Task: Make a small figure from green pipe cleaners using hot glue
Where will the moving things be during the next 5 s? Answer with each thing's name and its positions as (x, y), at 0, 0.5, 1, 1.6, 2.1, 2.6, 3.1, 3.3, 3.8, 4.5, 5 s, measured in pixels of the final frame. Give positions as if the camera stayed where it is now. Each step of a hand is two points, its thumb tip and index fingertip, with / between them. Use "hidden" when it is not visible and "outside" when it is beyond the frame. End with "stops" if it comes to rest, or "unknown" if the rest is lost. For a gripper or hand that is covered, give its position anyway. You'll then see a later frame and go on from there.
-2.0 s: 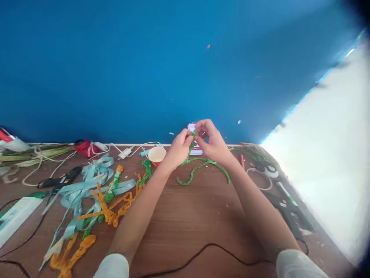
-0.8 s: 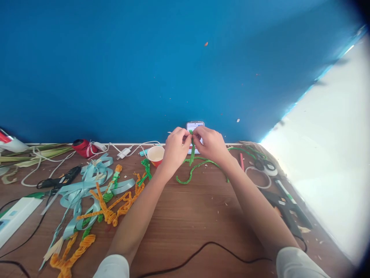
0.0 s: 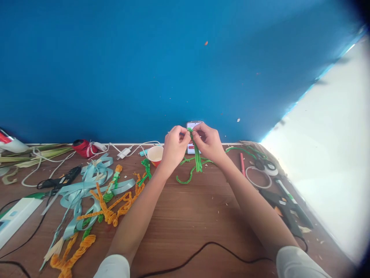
green pipe cleaner bundle with looped head: (196, 151) (195, 147) (193, 147) (194, 148) (198, 148) (195, 140) (193, 146) (195, 146) (195, 147) (197, 149) (196, 146)

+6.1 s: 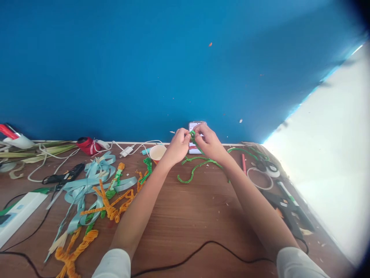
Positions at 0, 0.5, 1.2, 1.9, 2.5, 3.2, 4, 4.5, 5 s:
green pipe cleaner bundle with looped head: (193, 136) (190, 135) (188, 131) (193, 129) (191, 133) (195, 130) (189, 131) stops
left hand: (189, 134)/(191, 137) (189, 135)/(192, 133) (188, 130)/(192, 129) (190, 126)/(189, 128) (189, 130)/(189, 131) (194, 126)/(194, 130) (187, 127)/(187, 135) (189, 129)/(193, 126) (188, 129)/(193, 125)
right hand: (195, 134)/(196, 137) (193, 136)/(194, 138) (191, 135)/(191, 136) (193, 134)/(195, 134) (189, 137)/(192, 138) (193, 133)/(197, 136) (190, 135)/(188, 139) (191, 134)/(188, 133) (190, 135)/(186, 133)

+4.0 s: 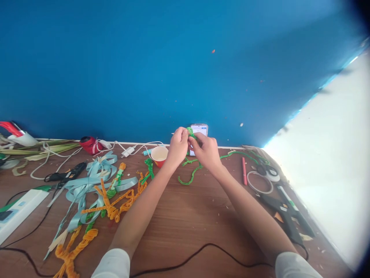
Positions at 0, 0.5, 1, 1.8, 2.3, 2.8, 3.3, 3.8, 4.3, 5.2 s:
green pipe cleaner bundle with looped head: (191, 134) (190, 132) (188, 133) (196, 130) (196, 129) (192, 136) (192, 142) (198, 137) (197, 142) (195, 149)
left hand: (189, 129)/(189, 137) (191, 131)/(195, 129) (190, 131)/(194, 128) (195, 129)/(195, 130) (193, 129)/(191, 128) (192, 130)/(191, 129) (192, 134)/(193, 136) (198, 138)/(199, 137) (197, 133)/(198, 132) (193, 134)/(196, 133)
right hand: (191, 138)/(190, 141) (192, 137)/(189, 135) (192, 137)/(188, 135) (195, 134)/(197, 138) (194, 134)/(198, 136) (194, 134)/(195, 132) (198, 138)/(196, 136) (202, 137)/(201, 137) (199, 133)/(198, 131) (200, 135)/(192, 132)

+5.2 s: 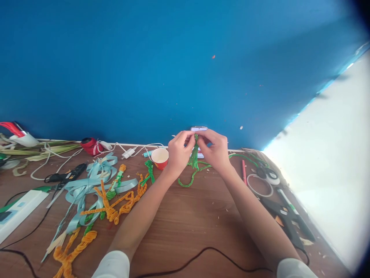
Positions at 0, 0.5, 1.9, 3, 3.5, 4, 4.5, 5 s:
green pipe cleaner bundle with looped head: (195, 151) (193, 150) (193, 145) (200, 135) (204, 138) (202, 140) (194, 136) (194, 137)
black hot glue gun: (287, 217) (287, 217) (287, 217) (287, 217) (287, 217) (272, 177) (255, 131) (244, 126)
left hand: (193, 136)/(196, 135) (195, 135)/(194, 133) (196, 136)/(194, 136) (201, 136)/(198, 146) (205, 139)/(204, 147) (206, 142)/(205, 148) (195, 141)/(192, 149) (193, 142)/(190, 148)
right hand: (200, 137)/(192, 134) (198, 137)/(193, 133) (198, 137)/(197, 136) (220, 144)/(217, 138) unknown

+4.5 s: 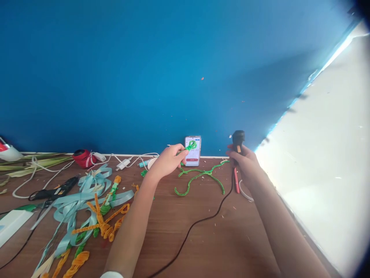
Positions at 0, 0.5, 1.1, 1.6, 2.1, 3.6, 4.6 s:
green pipe cleaner bundle with looped head: (189, 147) (188, 148) (194, 152) (195, 153) (197, 154) stops
black hot glue gun: (238, 144) (229, 140) (225, 152) (227, 155) stops
left hand: (190, 151)/(187, 158) (188, 152)/(186, 157) (195, 155)/(192, 160) (195, 156)/(190, 164) stops
right hand: (227, 151)/(228, 148) (216, 153)/(220, 158) (213, 159)/(209, 152) (214, 162)/(211, 153) (213, 161)/(213, 154) (216, 161)/(213, 153) (217, 160)/(216, 154)

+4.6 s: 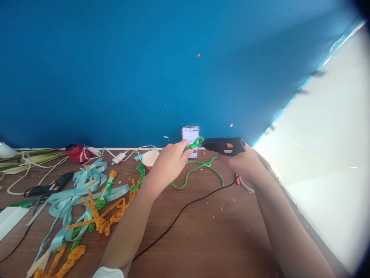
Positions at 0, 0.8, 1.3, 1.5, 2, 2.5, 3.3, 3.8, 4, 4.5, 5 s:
green pipe cleaner bundle with looped head: (194, 144) (195, 147) (196, 148) (198, 148) (202, 145) (200, 143) (198, 141) (192, 136) (190, 136) (197, 138) (190, 134)
black hot glue gun: (225, 146) (226, 145) (227, 145) (226, 144) (230, 141) (229, 142) (227, 143) (229, 143) (234, 139) (229, 139) (235, 134)
left hand: (192, 150)/(187, 157) (192, 151)/(188, 157) (196, 153)/(191, 159) (199, 153)/(193, 160) (203, 152)/(196, 164) (203, 149)/(196, 165) (202, 146)/(197, 163) (195, 140)/(191, 158) (193, 140)/(189, 157) (199, 143)/(194, 160) (193, 139)/(189, 155)
right hand: (215, 151)/(214, 145) (216, 153)/(215, 147) (215, 152)/(214, 146) (215, 150)/(214, 144) (214, 149)/(224, 153) (212, 148)/(224, 156) (212, 151)/(217, 152) (215, 150)/(219, 151) (216, 148)/(222, 149) (214, 146)/(219, 146) (222, 140)/(227, 146)

